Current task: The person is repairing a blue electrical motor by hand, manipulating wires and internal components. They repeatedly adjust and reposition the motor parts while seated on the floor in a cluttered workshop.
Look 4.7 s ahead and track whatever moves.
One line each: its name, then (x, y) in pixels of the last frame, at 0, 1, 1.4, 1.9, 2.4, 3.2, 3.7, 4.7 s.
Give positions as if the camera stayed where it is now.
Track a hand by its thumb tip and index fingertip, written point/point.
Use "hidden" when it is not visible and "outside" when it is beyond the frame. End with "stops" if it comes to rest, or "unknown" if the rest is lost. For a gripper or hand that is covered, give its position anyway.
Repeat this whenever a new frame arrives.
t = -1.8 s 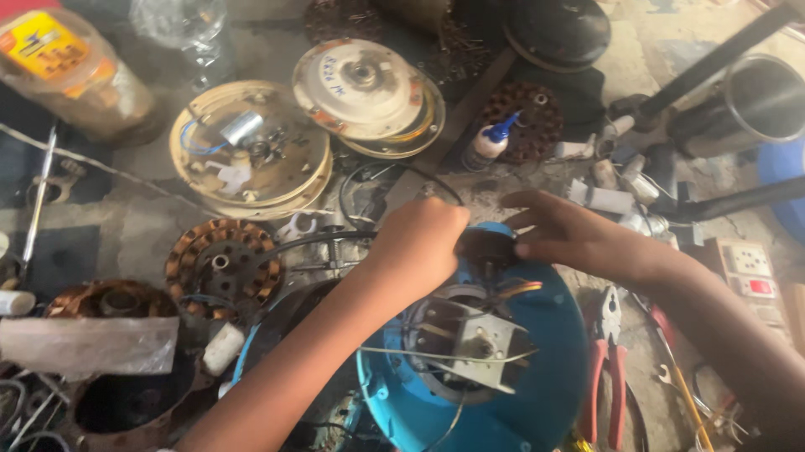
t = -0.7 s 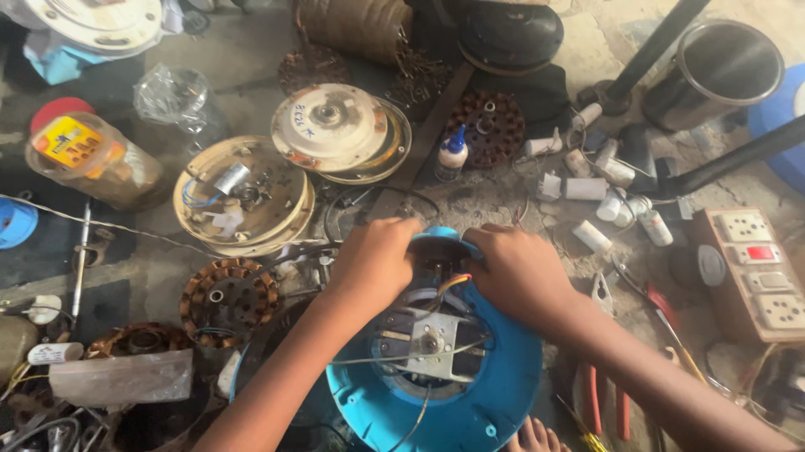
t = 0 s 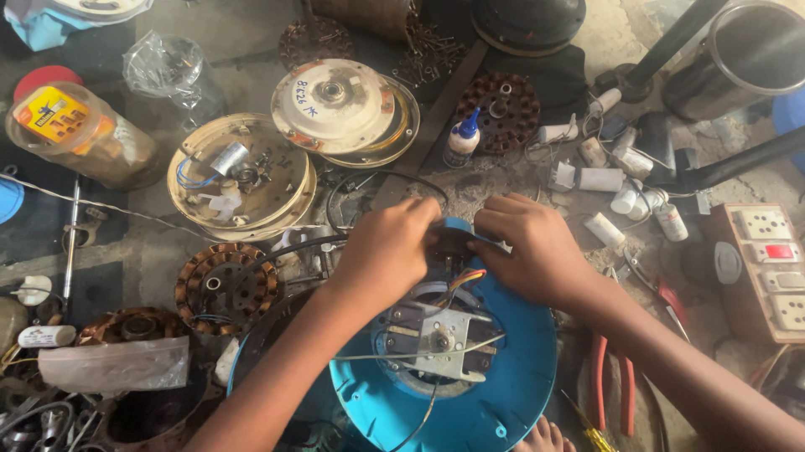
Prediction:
blue motor housing with motor: (443, 342) (443, 344) (441, 337) (441, 339) (445, 344) (446, 344) (441, 334) (444, 307)
small blue control knob: (455, 223) (455, 223) (455, 223) (455, 223) (443, 224) (443, 220) (438, 220) (452, 235)
left hand: (423, 238)/(430, 220) (425, 238)/(429, 221) (419, 235)/(425, 217) (403, 247)/(399, 226) (420, 245)/(413, 233) (424, 240)/(415, 229) (418, 238)/(412, 224) (413, 244)/(407, 228)
right hand: (476, 249)/(485, 236) (486, 259)/(485, 236) (490, 253)/(491, 235) (491, 213)/(465, 206) (456, 224)/(435, 226) (451, 220)/(433, 221) (455, 225)/(431, 224) (444, 232)/(463, 238)

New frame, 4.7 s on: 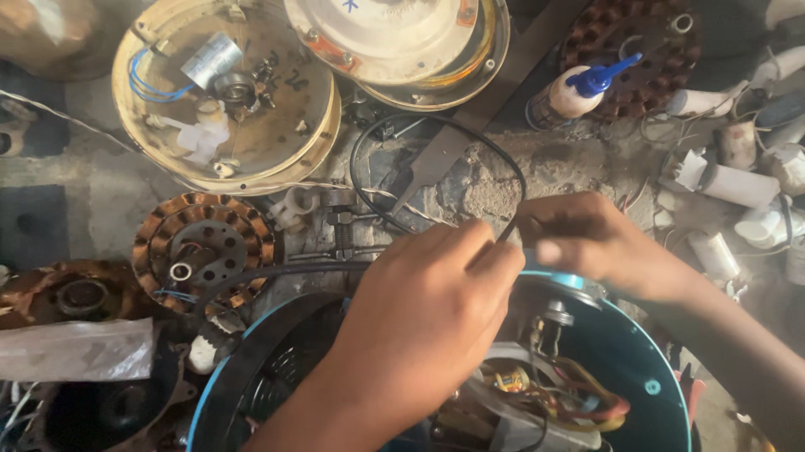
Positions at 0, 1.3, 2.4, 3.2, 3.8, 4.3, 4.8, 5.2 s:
blue motor housing with motor: (528, 389) (509, 419) outside (503, 428) (505, 444) (496, 418) (505, 403) (507, 403)
black round rotary switch: (553, 299) (561, 290) (577, 324) (566, 329) (547, 331) (543, 296) stops
left hand: (504, 295)/(502, 274) (469, 292)/(491, 262) (500, 322)/(535, 273) (510, 307)/(525, 278) (519, 290)/(523, 268) (499, 251)/(509, 243) (493, 275)/(513, 257) (503, 289)/(512, 264)
right hand: (533, 255)/(544, 253) (542, 219)/(516, 237) (622, 304)/(603, 263) (592, 356)/(584, 294) (606, 332)/(609, 308) (586, 316)/(579, 248) (585, 302)/(580, 252) (583, 300)/(589, 238)

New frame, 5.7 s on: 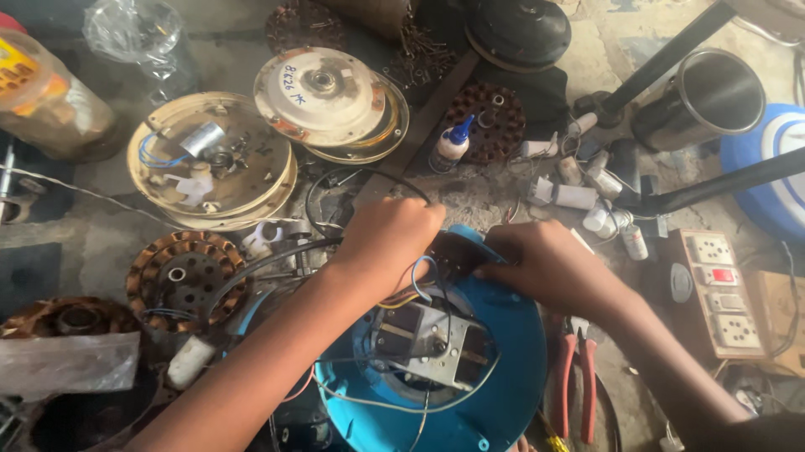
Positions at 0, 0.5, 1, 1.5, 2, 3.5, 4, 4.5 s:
left hand: (423, 263)/(423, 231) (420, 253)/(428, 228) (422, 256)/(427, 231) (434, 235)/(440, 222) (415, 247)/(426, 222) (414, 265)/(420, 246) (415, 267)/(413, 252) (413, 263)/(415, 244)
right hand: (478, 275)/(497, 258) (478, 259)/(489, 244) (473, 264)/(488, 250) (472, 254)/(489, 244) (474, 263)/(480, 246) (466, 246)/(439, 233) (450, 227)/(442, 230) (461, 238)/(436, 227)

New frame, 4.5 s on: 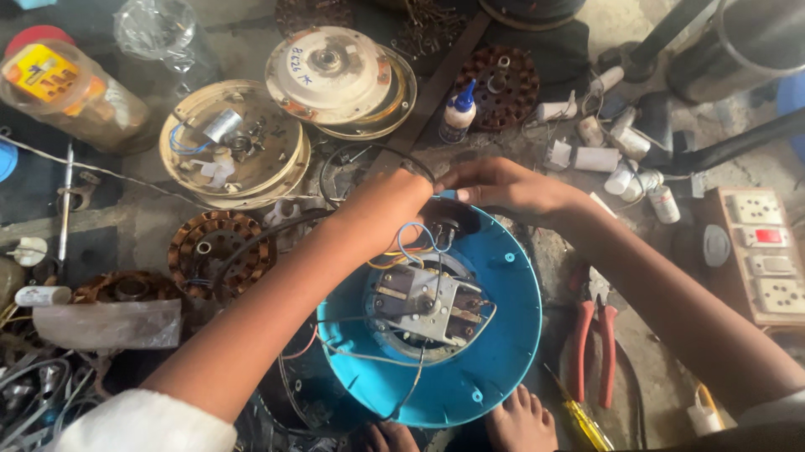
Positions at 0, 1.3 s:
blue motor housing with motor: (429, 311) (430, 281)
left hand: (411, 229)/(412, 210) (411, 323)/(430, 288)
right hand: (456, 200)/(434, 193) (450, 182)/(430, 189)

